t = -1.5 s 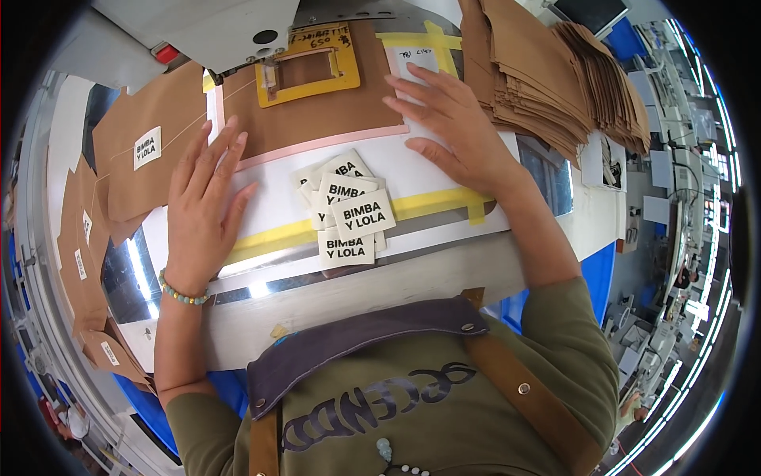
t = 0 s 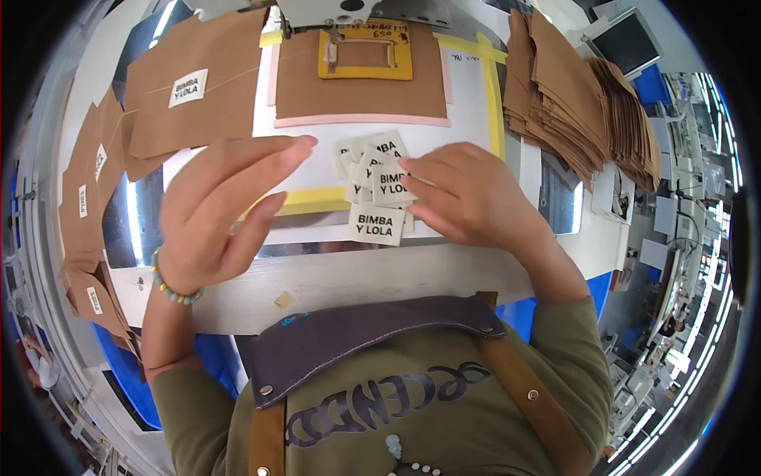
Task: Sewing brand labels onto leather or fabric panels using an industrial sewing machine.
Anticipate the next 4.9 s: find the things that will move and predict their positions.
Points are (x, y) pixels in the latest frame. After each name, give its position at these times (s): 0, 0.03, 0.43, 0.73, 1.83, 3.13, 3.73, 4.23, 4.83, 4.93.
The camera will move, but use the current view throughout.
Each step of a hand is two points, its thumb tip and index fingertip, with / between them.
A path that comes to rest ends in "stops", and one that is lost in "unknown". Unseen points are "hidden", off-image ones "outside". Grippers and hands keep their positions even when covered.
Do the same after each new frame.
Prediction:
white brand label: (396, 183) (392, 184) (388, 69) (355, 58) (360, 55) (349, 58) (348, 35) (355, 37) (313, 56) (312, 58)
left hand: (270, 197)/(289, 160) (273, 189)/(295, 153) (287, 163)/(312, 135) (311, 128)/(329, 104) (324, 107)/(334, 65) (293, 102)/(305, 63) (278, 100)/(289, 63) (292, 99)/(306, 57) (302, 103)/(323, 65) (302, 103)/(323, 65)
right hand: (418, 207)/(411, 182) (416, 207)/(409, 183) (427, 102)/(430, 99) (382, 76)/(383, 70) (384, 90)/(379, 61) (351, 91)/(342, 72) (346, 72)/(341, 49) (454, 40)/(450, 25) (449, 45)/(443, 36) (449, 46)/(441, 37)

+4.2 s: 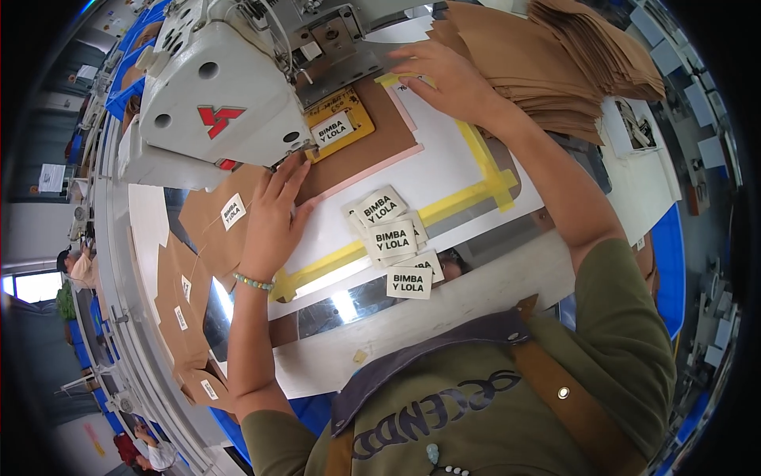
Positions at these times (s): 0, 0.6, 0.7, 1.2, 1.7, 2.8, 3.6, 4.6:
brown fabric panel: (350, 143) (350, 143) (350, 143) (350, 143) (350, 143) (339, 155) (240, 219) (237, 223)
white brand label: (332, 130) (311, 160) (311, 162) (314, 160) hidden (335, 144) (237, 225) (237, 227)
brown fabric panel: (517, 48) (517, 48) (517, 48) (517, 48) (517, 48) (517, 48) hidden (498, 34)
left hand: (313, 200)/(306, 164) (322, 199)/(321, 164) (322, 199)/(322, 164) (323, 197)/(321, 168) (313, 180)/(314, 151) (298, 190)/(294, 177) (202, 276)/(205, 260) (251, 234)/(217, 218)
right hand: (404, 85)/(394, 74) (405, 91)/(399, 85) (408, 91)/(398, 86) (406, 95)/(399, 89) (402, 96)/(398, 90) (391, 164)/(388, 149) (463, 75)/(455, 59) (526, 58)/(522, 52)

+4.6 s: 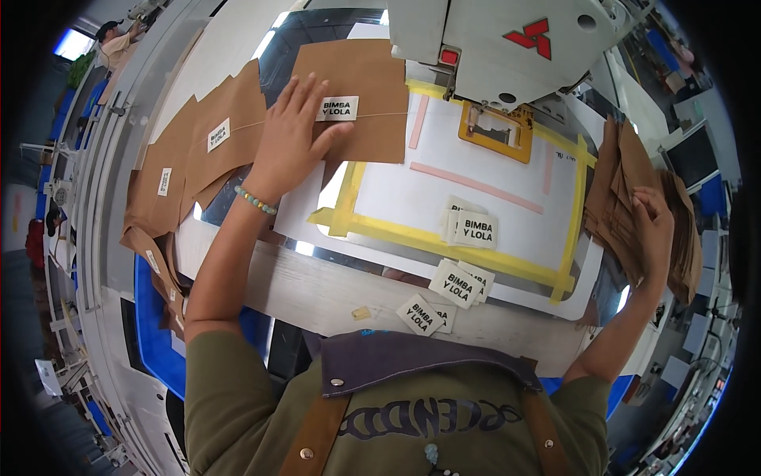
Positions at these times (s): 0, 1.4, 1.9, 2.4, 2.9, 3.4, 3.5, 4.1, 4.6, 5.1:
brown fabric panel: (637, 169) (638, 175) (638, 166) (644, 170) (629, 166) (497, 141) (490, 145) (490, 149) (489, 148) (489, 155)
left hand: (341, 125)/(319, 84) (433, 178)/(441, 142) (417, 172)/(433, 135) (413, 167)/(431, 133) (417, 170)/(438, 137) (425, 185)/(450, 150) (421, 188)/(445, 151) (400, 186)/(426, 148) (400, 180)/(429, 150) (403, 184)/(429, 156)
right hand: (639, 202)/(640, 195) (638, 209)/(638, 196) (636, 198)/(638, 191) (627, 198)/(638, 190) (600, 190)/(596, 176) (473, 186)/(460, 173) (484, 193)/(476, 176) (533, 222)/(540, 185) (530, 226)/(530, 190) (525, 231)/(523, 204)

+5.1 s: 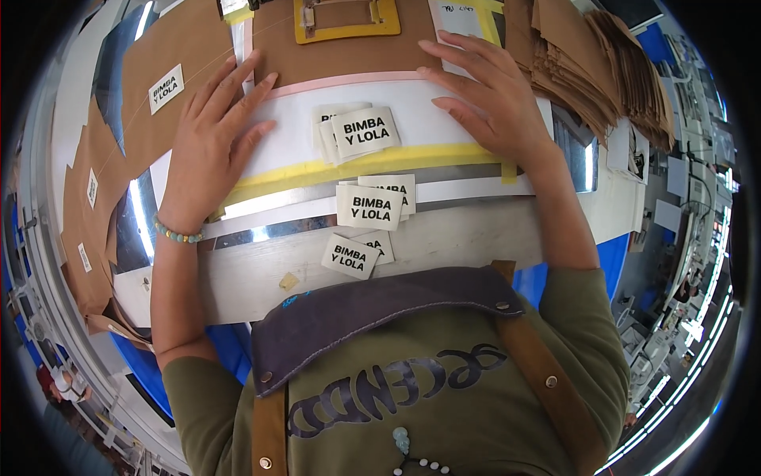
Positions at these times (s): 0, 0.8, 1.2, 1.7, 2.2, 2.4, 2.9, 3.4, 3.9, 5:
white brand label: (365, 131) (368, 128) (375, 60) (345, 13) (344, 11) (343, 12) (342, 15) (338, 14) (333, 1) (300, 18)
pair of white brand labels: (351, 256) (378, 267) (368, 206) (357, 154) (343, 144) stops
small bunch of white brand labels: (371, 206) (371, 206) (393, 171) (391, 135) (391, 128) stops
left hand: (265, 122)/(276, 77) (346, 275)/(379, 254) (370, 240)/(410, 174) (368, 190)/(386, 108) (324, 77)/(321, 23) (320, 72)/(319, 26) (290, 72)/(299, 36) outside outside (286, 68)/(303, 23)
right hand: (439, 107)/(420, 76) (396, 145)/(378, 120) (406, 86)/(391, 53) (368, 29)/(359, 9) (381, 51)/(373, 26) (375, 44)/(371, 20) (346, 51)/(331, 31) (351, 49)/(334, 24) (344, 32)/(327, 5) (475, 2)/outside

